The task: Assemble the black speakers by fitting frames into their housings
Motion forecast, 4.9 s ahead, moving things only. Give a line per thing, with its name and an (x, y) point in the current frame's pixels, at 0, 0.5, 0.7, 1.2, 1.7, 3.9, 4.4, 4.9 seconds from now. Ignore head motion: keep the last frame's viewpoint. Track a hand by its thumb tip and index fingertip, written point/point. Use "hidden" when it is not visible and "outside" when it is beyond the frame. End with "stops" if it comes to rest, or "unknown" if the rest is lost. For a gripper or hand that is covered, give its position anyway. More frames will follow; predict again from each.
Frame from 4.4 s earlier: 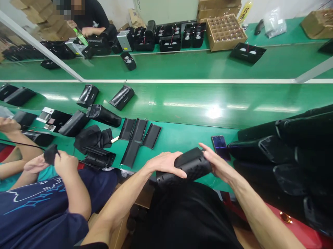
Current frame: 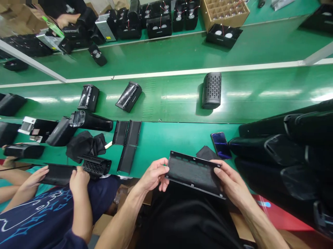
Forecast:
curved black grille frame: (195, 174) (196, 174) (196, 173) (196, 172) (192, 168) (149, 153) (151, 156) (166, 163)
black speaker housing: (129, 97) (129, 97) (129, 97) (129, 97) (129, 97) hidden (183, 102) hidden
left hand: (170, 167)/(167, 169) (172, 171)/(169, 170) (172, 172)/(169, 170) (172, 169)/(170, 168) (173, 168)/(169, 166) (137, 153)/(156, 150) (138, 153)/(160, 149) (150, 154)/(177, 154)
right hand: (213, 167)/(209, 163) (218, 169)/(213, 161) (216, 169)/(213, 161) (215, 169)/(213, 160) (207, 164)/(203, 160) unknown

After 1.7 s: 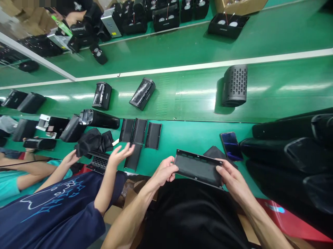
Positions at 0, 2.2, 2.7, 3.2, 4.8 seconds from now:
curved black grille frame: (199, 169) (157, 153) (159, 155) (174, 162) (177, 169)
black speaker housing: (143, 93) hidden (189, 101) hidden hidden
left hand: (179, 168)/(175, 165) (142, 151)/(162, 149) (144, 151)/(166, 149) (156, 153)/(184, 154) (171, 165)/(177, 157)

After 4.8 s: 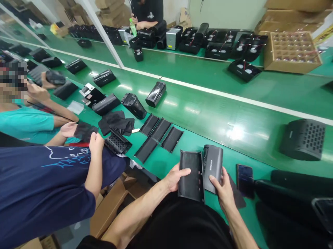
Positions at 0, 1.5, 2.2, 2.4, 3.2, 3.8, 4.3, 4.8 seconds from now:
curved black grille frame: (191, 176) (199, 186) (197, 187) (197, 187) (198, 186) (198, 185) (199, 176) (191, 173)

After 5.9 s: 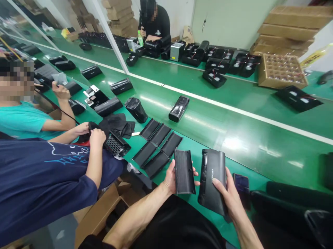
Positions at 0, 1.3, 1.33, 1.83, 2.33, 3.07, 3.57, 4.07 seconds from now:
curved black grille frame: (184, 172) hidden hidden hidden (201, 202) (195, 196) (205, 217) (205, 218)
black speaker housing: hidden (198, 167) (198, 166) (219, 194) (211, 196) (211, 187) (215, 203) (214, 203)
left hand: (173, 159)/(193, 164) (194, 157)/(202, 157) (194, 157)/(201, 156) (191, 177)/(195, 155) (196, 169)/(193, 165) (202, 201)/(209, 176) (190, 195)/(189, 177) (190, 196)/(189, 175)

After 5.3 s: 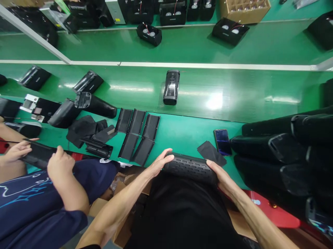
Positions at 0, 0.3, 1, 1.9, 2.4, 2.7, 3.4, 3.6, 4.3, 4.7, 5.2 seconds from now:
curved black grille frame: (190, 169) (188, 162) (225, 87) (241, 85) stops
black speaker housing: (190, 165) (188, 159) (219, 90) (237, 86) stops
curved black grille frame: (151, 127) (151, 127) (152, 128) (173, 127) (191, 155) (202, 163) (210, 171) (203, 170) (191, 164) stops
left hand: (173, 155)/(173, 151) (173, 153)/(172, 149) (144, 124)/(144, 127) (159, 123)/(157, 129) (170, 141)/(171, 149) (185, 154)/(181, 158) (191, 170)/(188, 170) (185, 169)/(183, 168) (174, 164)/(176, 163) (175, 161)/(178, 160) (174, 161)/(175, 162)
right hand: (207, 160)/(201, 160) (204, 169)/(205, 158) (222, 96)/(222, 96) (184, 137)/(183, 137) (213, 155)/(213, 163) (223, 160)/(221, 169) (230, 164)/(226, 168) (223, 163)/(220, 166) (211, 171)/(208, 169) stops

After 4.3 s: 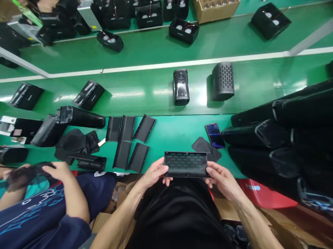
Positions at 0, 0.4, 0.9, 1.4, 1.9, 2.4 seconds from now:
right hand: (206, 169)/(204, 167) (203, 167)/(205, 168) (205, 167)/(204, 168) (202, 168)/(205, 167) (202, 163)/(205, 168) (199, 163)/(202, 167)

